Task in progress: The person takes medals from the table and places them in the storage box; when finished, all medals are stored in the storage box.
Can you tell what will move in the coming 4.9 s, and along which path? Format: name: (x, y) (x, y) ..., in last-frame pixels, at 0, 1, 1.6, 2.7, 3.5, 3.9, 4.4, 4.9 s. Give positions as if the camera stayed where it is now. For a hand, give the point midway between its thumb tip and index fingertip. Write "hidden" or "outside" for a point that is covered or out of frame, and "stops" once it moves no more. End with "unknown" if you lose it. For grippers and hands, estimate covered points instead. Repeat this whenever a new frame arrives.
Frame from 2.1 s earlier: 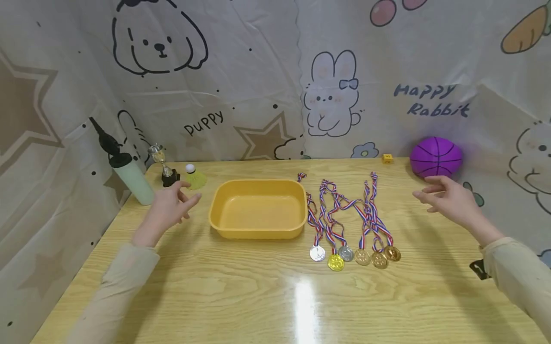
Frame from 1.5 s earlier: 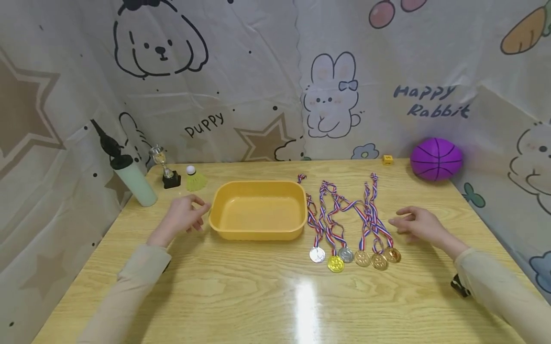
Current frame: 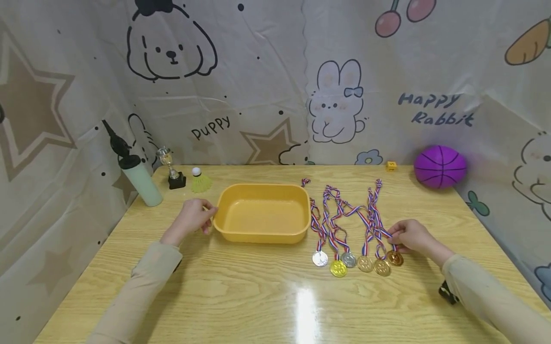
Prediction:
bronze medal with striped ribbon: (395, 258) (392, 224) (363, 192) (286, 207) (276, 225) (279, 227) stops
right hand: (385, 237) (388, 201) (362, 166) (282, 182) (270, 204) (270, 209) stops

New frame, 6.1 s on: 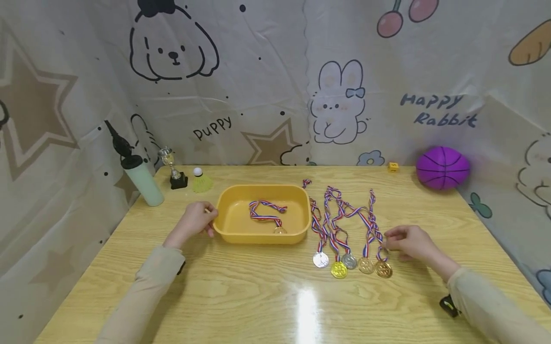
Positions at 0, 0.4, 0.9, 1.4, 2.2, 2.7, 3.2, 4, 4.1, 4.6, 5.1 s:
bronze medal with striped ribbon: (384, 269) (384, 269) (384, 270) (385, 267) (388, 265) (388, 266) (388, 240) (341, 235) (332, 231) (288, 205) (276, 224)
right hand: (380, 238) (377, 241) (376, 245) (381, 241) (378, 239) (378, 239) (381, 227) (335, 207) (327, 204) (289, 179) (275, 200)

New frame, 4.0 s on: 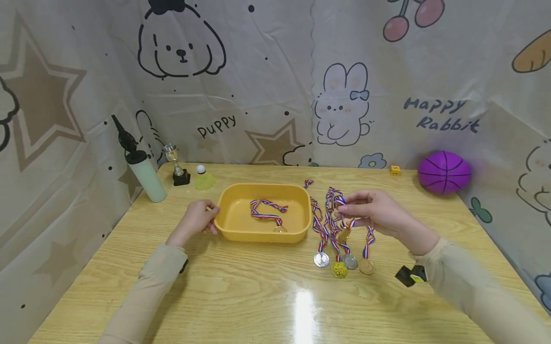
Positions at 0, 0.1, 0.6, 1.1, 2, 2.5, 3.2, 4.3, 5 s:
bronze medal with striped ribbon: (343, 234) (334, 230) (291, 204) (278, 223) (279, 227) stops
right hand: (338, 207) (330, 203) (293, 178) (278, 199) (274, 202) (287, 199) (368, 226) (362, 248) (363, 248)

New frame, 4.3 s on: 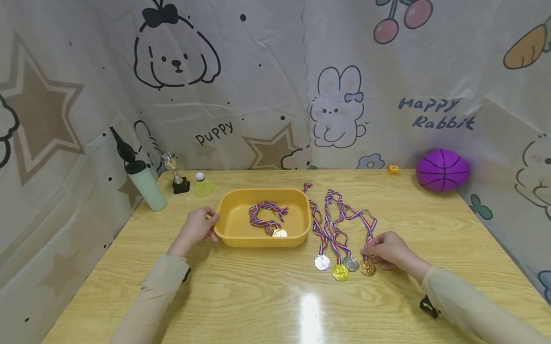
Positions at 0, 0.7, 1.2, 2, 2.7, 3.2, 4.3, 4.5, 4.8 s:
bronze medal with striped ribbon: (368, 268) (372, 270) (371, 267) (379, 251) (381, 218) (334, 209) (284, 227) stops
right hand: (362, 250) (362, 250) (363, 247) (365, 228) (368, 194) (323, 184) (275, 209) (272, 213) (272, 215)

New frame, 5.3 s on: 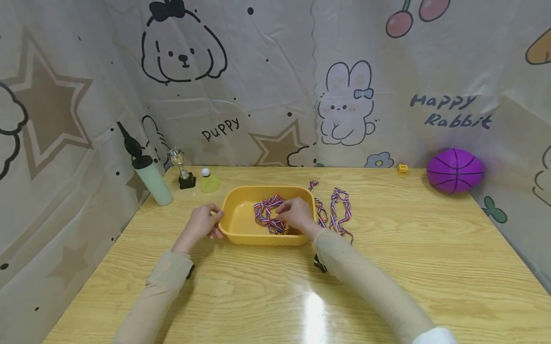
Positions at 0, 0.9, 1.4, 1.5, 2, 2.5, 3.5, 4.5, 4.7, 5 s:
silver medal with striped ribbon: (355, 264) (355, 264) (355, 264) (355, 264) (355, 264) (355, 263) (360, 262) (367, 259) (368, 253) (373, 242)
right hand: (277, 214) (317, 220) (353, 243) (353, 244) (348, 241) (346, 243) (353, 242) (356, 236) (357, 231) (363, 221)

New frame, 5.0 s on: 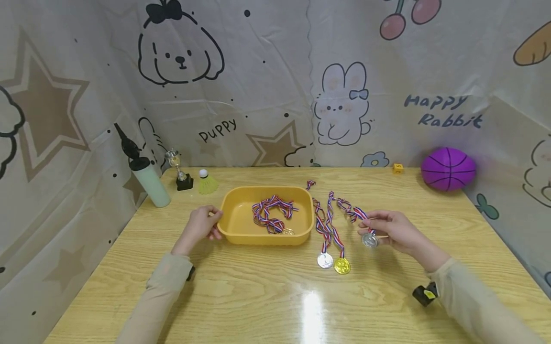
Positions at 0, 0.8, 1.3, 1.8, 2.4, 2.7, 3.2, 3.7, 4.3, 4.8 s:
silver medal with striped ribbon: (370, 240) (370, 221) (312, 197) (284, 206) (282, 225) (283, 228) (283, 229) stops
right hand: (360, 219) (354, 196) (303, 173) (281, 184) (276, 205) (275, 211) (274, 214) (284, 205) (333, 209) (336, 235)

